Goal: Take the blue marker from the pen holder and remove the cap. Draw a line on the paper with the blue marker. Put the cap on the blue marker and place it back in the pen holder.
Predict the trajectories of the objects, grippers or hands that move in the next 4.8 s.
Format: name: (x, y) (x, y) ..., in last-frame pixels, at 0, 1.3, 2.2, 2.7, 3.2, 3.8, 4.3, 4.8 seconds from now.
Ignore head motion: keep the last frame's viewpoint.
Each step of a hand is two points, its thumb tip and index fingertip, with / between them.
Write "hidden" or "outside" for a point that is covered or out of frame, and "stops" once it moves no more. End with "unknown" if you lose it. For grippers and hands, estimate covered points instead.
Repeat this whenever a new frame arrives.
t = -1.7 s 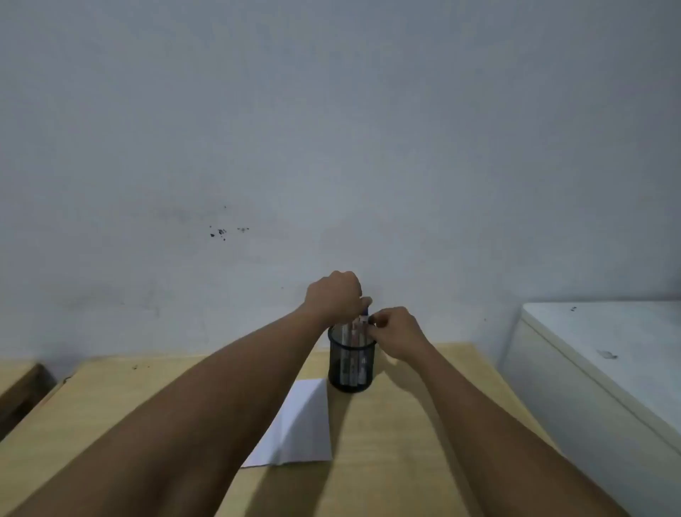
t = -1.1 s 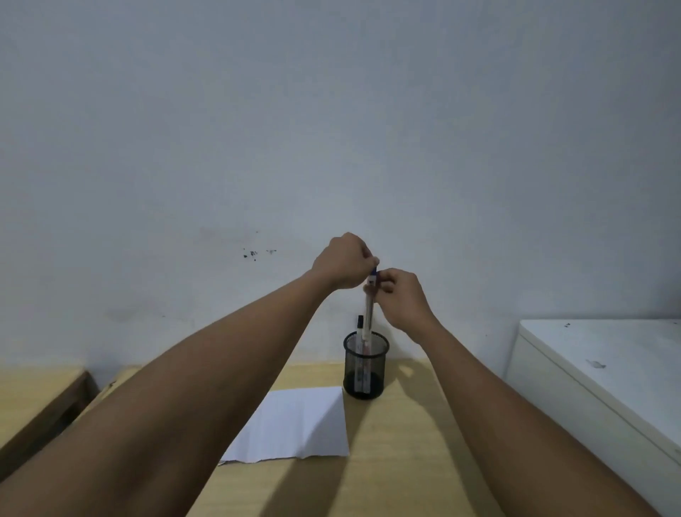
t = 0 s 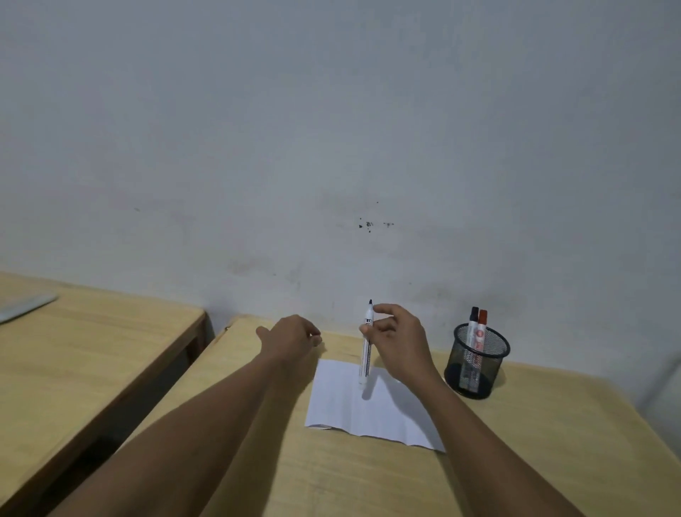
blue marker: (367, 341) (352, 336) (347, 333) (345, 333) (397, 310) (484, 276) (570, 262) (528, 292)
blue marker cap: hidden (316, 343) (316, 343) (316, 343) (347, 323) (404, 287) (492, 271) (532, 259)
left hand: (315, 333)/(318, 336) (324, 396)/(322, 372) (310, 412)/(317, 369) (308, 412)/(316, 370) (326, 336)/(311, 324) (393, 282)/(406, 282) (494, 273)/(490, 258) (519, 268)/(504, 254)
right hand: (362, 326)/(371, 310) (327, 342)/(328, 352) (321, 342)/(323, 355) (318, 344)/(321, 355) (370, 306)/(366, 316) (445, 268)/(432, 280) (522, 247)/(499, 274) (521, 277)/(523, 278)

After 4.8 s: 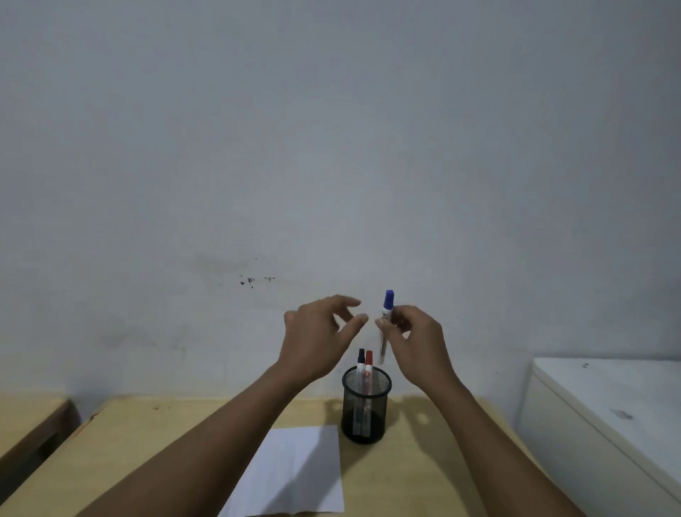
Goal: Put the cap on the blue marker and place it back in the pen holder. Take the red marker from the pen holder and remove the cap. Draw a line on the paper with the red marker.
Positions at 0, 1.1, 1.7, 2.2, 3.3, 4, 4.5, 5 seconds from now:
blue marker: (385, 330) (368, 388) stops
blue marker cap: (388, 300) (371, 357) stops
red marker: (367, 394) (365, 336) (326, 308) (273, 338) (244, 385) (247, 403) (241, 401) (240, 403)
red marker cap: (368, 357) (363, 302) (279, 308) (227, 330) (193, 416) stops
left hand: (369, 311)/(360, 298) (369, 297)/(373, 292) (273, 298)/(278, 302) (222, 315)/(225, 325) (197, 416)/(181, 415) (197, 458)/(204, 446) stops
right hand: (380, 317)/(383, 318) (374, 334)/(380, 313) (308, 298)/(303, 302) (251, 348)/(245, 326) (216, 396)/(226, 399) (216, 412)/(214, 425) (209, 413)/(211, 427) (210, 418)/(211, 430)

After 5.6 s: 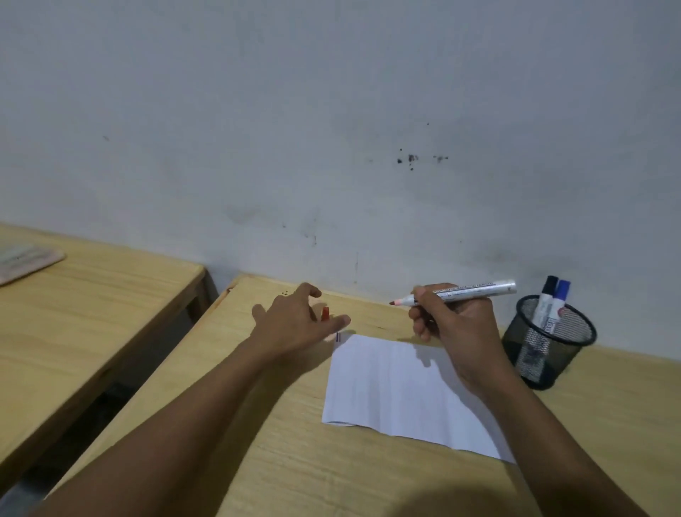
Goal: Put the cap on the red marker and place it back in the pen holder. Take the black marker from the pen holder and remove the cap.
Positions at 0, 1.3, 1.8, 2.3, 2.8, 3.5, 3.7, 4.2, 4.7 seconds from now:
red marker: (454, 294) outside (583, 310) (559, 327) stops
red marker cap: (325, 313) (674, 245) (590, 273) hidden hidden (566, 288) stops
black marker: (535, 323) (535, 323) (535, 323) (549, 292) (531, 203) (510, 198) (497, 212) (477, 245) (478, 230)
black marker cap: (550, 285) (550, 285) (550, 285) (554, 241) (447, 189) (424, 179) (420, 185) (405, 192) (391, 198)
left hand: (349, 312)/(324, 298) outside (573, 280)/(557, 263) (571, 242)/(569, 232) (468, 176)/(459, 192) (440, 156)/(436, 183) (434, 163)/(424, 192) (431, 198)/(417, 219) (404, 181)/(400, 200)
right hand: (417, 289)/(411, 300) (666, 261)/(677, 243) (587, 289)/(605, 256) (605, 272)/(607, 249) (640, 180)/(585, 193) (468, 179)/(464, 172) (456, 205)/(449, 185) (443, 235)/(428, 218) (439, 228)/(447, 206)

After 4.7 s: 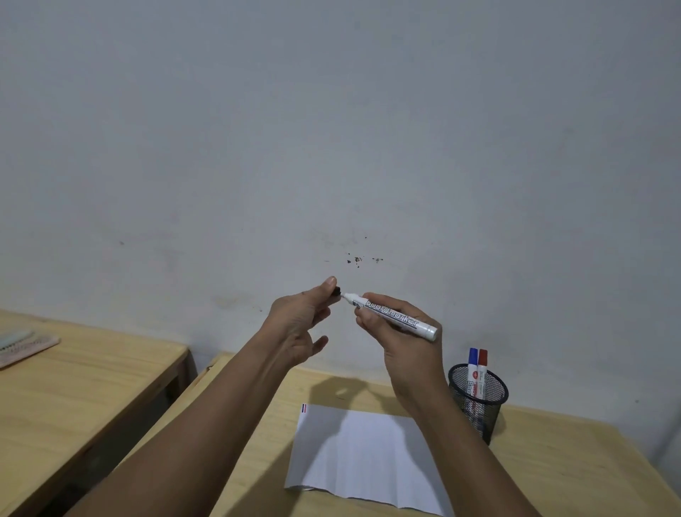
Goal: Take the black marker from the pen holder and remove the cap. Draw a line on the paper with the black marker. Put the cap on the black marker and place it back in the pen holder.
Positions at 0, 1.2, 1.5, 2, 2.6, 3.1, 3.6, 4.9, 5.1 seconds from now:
black marker: (390, 316) (353, 373) (346, 383) (343, 382) (342, 382) (343, 384) (347, 380) (459, 338) (474, 341)
black marker cap: (335, 292) (299, 383) (299, 383) (299, 383) (299, 383) (299, 383) (299, 383) (375, 348) (402, 353)
left hand: (342, 281)/(341, 294) (316, 413)/(298, 388) (312, 426)/(305, 410) (304, 432)/(305, 417) (305, 433)/(305, 418) (304, 433)/(304, 419) (303, 434)/(302, 418) (368, 355)/(379, 346) (397, 359)/(408, 346)
right hand: (363, 315)/(367, 299) (326, 380)/(328, 383) (318, 390)/(320, 396) (314, 391)/(314, 400) (313, 391)/(313, 399) (314, 397)/(313, 404) (320, 389)/(322, 394) (415, 331)/(409, 345) (426, 336)/(421, 351)

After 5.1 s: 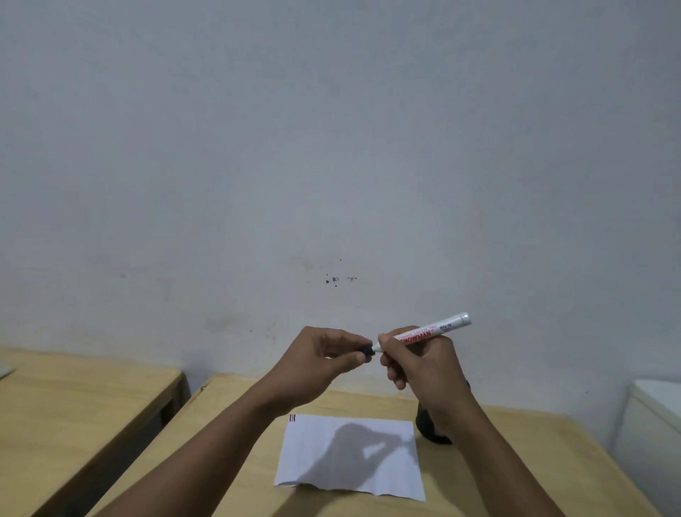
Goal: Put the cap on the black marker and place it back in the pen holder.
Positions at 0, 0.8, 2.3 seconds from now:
black marker: (420, 335) (429, 331) (471, 338)
black marker cap: (367, 351) (378, 355) (473, 306)
left hand: (361, 354)/(370, 344) (382, 354)/(385, 360) (455, 396)/(433, 339)
right hand: (384, 334)/(381, 347) (397, 330)/(389, 347) (470, 328)/(473, 304)

